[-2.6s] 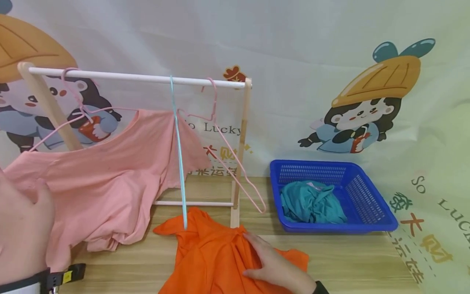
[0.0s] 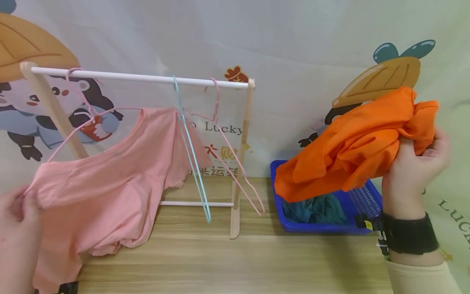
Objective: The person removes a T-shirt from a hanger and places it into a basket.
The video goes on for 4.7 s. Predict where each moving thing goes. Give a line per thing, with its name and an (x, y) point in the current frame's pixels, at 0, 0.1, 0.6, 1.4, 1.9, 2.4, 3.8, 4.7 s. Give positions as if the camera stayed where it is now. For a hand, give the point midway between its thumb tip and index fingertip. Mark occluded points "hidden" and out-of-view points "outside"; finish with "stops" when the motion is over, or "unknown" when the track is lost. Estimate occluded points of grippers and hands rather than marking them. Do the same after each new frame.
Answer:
orange T-shirt: (356, 147) (356, 154) (319, 193) (317, 192) (322, 193) stops
pink T-shirt: (112, 192) (112, 192) (112, 192) (112, 190) (95, 185) (96, 198) (145, 239) (198, 257)
pink plastic hanger: (93, 121) (93, 121) (92, 121) (92, 121) (72, 103) (72, 128) (160, 231) (243, 237)
left hand: (42, 186) (42, 186) (39, 187) (40, 189) (18, 182) (24, 198) (88, 248) (163, 236)
right hand: (389, 123) (381, 130) (317, 193) (311, 185) (309, 187) (305, 191) (305, 195) (269, 227)

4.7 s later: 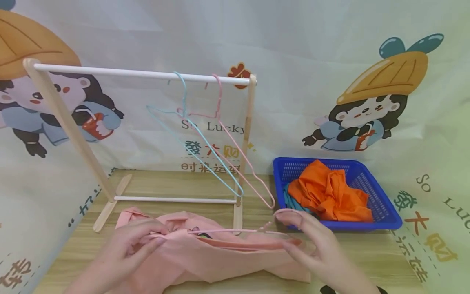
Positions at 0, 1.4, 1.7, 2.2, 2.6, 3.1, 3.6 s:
pink plastic hanger: (246, 234) (267, 218) (267, 218) (259, 225) (258, 235) (256, 237) (236, 228)
left hand: (167, 232) (153, 216) (156, 219) (158, 209) (191, 227) (189, 232) (162, 226)
right hand: (273, 224) (292, 215) (292, 214) (278, 219) (267, 225) (267, 226) (283, 230)

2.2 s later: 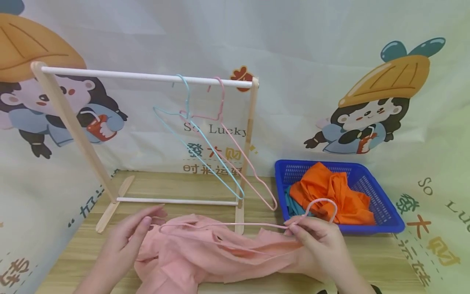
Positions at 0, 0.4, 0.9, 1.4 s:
pink plastic hanger: (261, 227) (260, 237) (258, 238) (238, 229)
left hand: (160, 210) (194, 228) (191, 233) (165, 227)
right hand: (280, 221) (268, 227) (269, 228) (285, 232)

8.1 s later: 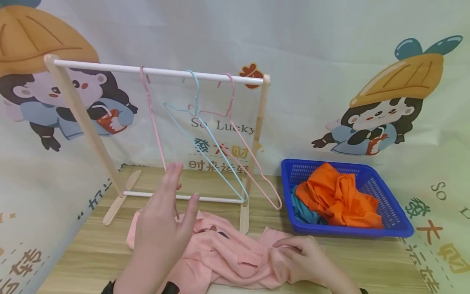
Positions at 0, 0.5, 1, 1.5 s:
pink plastic hanger: (154, 123) (163, 128) stops
left hand: (185, 177) (141, 182) (150, 188) unknown
right hand: (268, 241) (253, 223) (229, 259) unknown

